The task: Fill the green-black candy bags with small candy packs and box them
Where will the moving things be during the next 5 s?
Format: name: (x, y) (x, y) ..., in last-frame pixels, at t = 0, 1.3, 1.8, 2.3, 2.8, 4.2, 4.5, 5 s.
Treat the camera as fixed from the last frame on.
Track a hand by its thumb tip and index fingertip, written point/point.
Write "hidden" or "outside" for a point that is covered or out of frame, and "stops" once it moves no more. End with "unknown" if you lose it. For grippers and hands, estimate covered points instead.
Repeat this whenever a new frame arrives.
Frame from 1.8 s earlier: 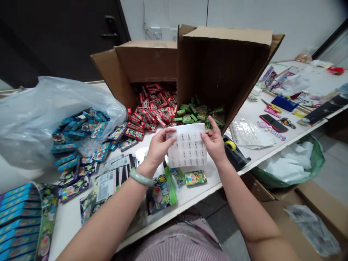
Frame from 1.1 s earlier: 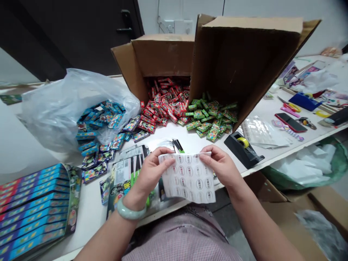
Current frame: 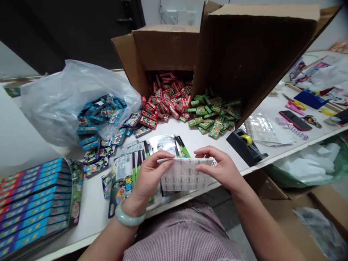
white sticker sheet: (186, 174) (187, 179) (186, 178) (187, 184) (183, 179) (187, 182) (184, 185) (182, 171)
left hand: (172, 161)/(171, 159) (176, 163)/(172, 167) (175, 163)/(173, 165) (176, 162)/(175, 164) (176, 163)/(173, 162) (179, 167)/(178, 165) (177, 165)/(175, 167) (174, 155)/(172, 156)
right hand: (194, 166)/(195, 156) (189, 165)/(191, 170) (190, 165)/(192, 170) (189, 167)/(189, 169) (193, 166)/(194, 168) (196, 163)/(198, 163) (195, 164)/(193, 156) (209, 173)/(206, 163)

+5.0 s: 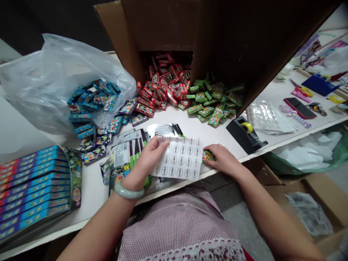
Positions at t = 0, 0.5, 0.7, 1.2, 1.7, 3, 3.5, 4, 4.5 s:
white sticker sheet: (179, 159) (201, 149) (203, 148) (207, 150) stops
small green candy pack: (208, 155) (211, 150) (208, 151) (205, 156) (202, 161) stops
green-black candy bag: (120, 165) (120, 165) (120, 165) (120, 165) (122, 177) hidden (72, 178) (110, 162) (98, 186)
left hand: (170, 143)/(168, 144) (199, 136)/(196, 137) (199, 137)/(199, 130) (121, 166)/(107, 158) (125, 176)/(105, 166) unknown
right hand: (206, 161)/(203, 152) (211, 156)/(211, 146) (207, 156)/(207, 150) (166, 147)/(164, 146) (122, 166)/(121, 150) unknown

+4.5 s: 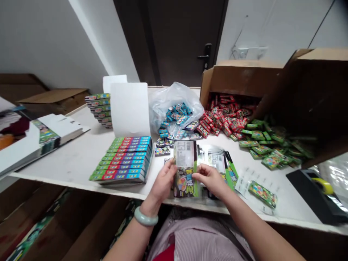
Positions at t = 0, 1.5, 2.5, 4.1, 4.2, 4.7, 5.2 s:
green-black candy bag: (185, 169) (195, 182) (207, 198) (212, 196) (214, 194) (211, 193) (210, 193)
left hand: (179, 166)/(181, 161) (188, 166)/(187, 162) (199, 173)/(199, 169) (200, 179)/(201, 176) (201, 175)/(200, 173) (198, 170)/(196, 168) unknown
right hand: (191, 175)/(198, 177) (204, 202)/(200, 198) (219, 175)/(217, 168) (220, 180)/(217, 179) (220, 178)/(217, 177) (285, 183)/(282, 182) (288, 184)/(287, 187)

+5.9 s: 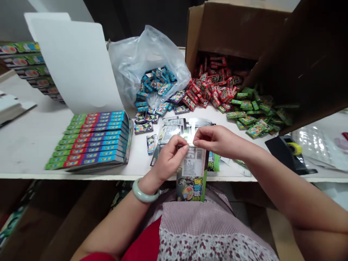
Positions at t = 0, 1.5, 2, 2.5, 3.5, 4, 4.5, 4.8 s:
green-black candy bag: (192, 173) hidden (185, 146) (180, 142) (185, 146) (181, 142) (183, 146) (181, 141)
small green candy pack: hidden (263, 122) (220, 120) (208, 130) (204, 141) (205, 136) (203, 144) (195, 132)
right hand: (195, 144)/(197, 147) (262, 124)/(266, 121) (229, 126)/(228, 121) (209, 142)/(205, 121) (203, 158)/(194, 128) (202, 152)/(199, 125) (200, 157)/(192, 133) (196, 144)/(194, 125)

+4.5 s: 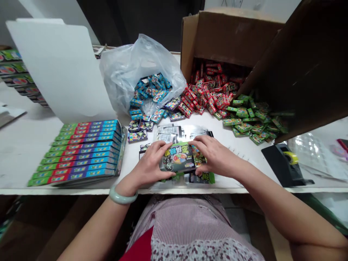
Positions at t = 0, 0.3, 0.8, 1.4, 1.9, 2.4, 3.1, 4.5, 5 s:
green-black candy bag: (178, 158) (175, 152) (170, 149) (163, 146) (169, 145) (169, 145) (169, 150) (166, 147) (169, 145)
small green candy pack: (198, 156) (190, 143) hidden hidden hidden hidden hidden hidden hidden
small red candy pack: hidden hidden hidden (191, 112) (204, 117) (190, 138) hidden hidden hidden
small purple candy pack: hidden hidden hidden hidden hidden hidden (168, 100) (199, 118) (192, 132)
left hand: (173, 172)/(173, 144) (171, 166)/(168, 140) (166, 161)/(165, 137) (160, 158)/(156, 134) (165, 157)/(163, 133) (166, 158)/(163, 132) (167, 165)/(163, 137) (163, 158)/(160, 135) (168, 160)/(163, 132)
right hand: (195, 169)/(187, 144) (190, 156)/(189, 136) (185, 127)/(182, 123) (193, 110)/(192, 110) (203, 122)/(204, 112) (197, 151)/(184, 132) (184, 138)/(178, 131) (199, 127)/(195, 115) (195, 153)/(183, 128)

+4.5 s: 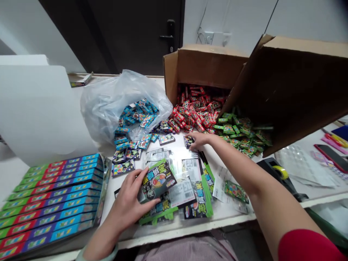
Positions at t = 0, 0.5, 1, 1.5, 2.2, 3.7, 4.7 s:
green-black candy bag: (157, 181) (160, 179) (167, 185) (159, 184) (149, 185) (159, 185) (168, 189)
small purple candy pack: (189, 141) (181, 171) (179, 184) hidden hidden hidden hidden
small blue candy pack: hidden hidden hidden hidden (153, 138) (193, 154) (183, 183)
left hand: (155, 195)/(149, 168) (159, 197)/(152, 166) (163, 208)/(158, 174) (158, 202)/(150, 173) (149, 203)/(138, 173) (159, 200)/(153, 172) (166, 212)/(158, 179)
right hand: (191, 149)/(186, 137) (189, 188)/(173, 160) (185, 203)/(170, 167) (172, 176)/(167, 165) (150, 142)/(153, 136) (194, 165)/(189, 145) (188, 200)/(179, 175)

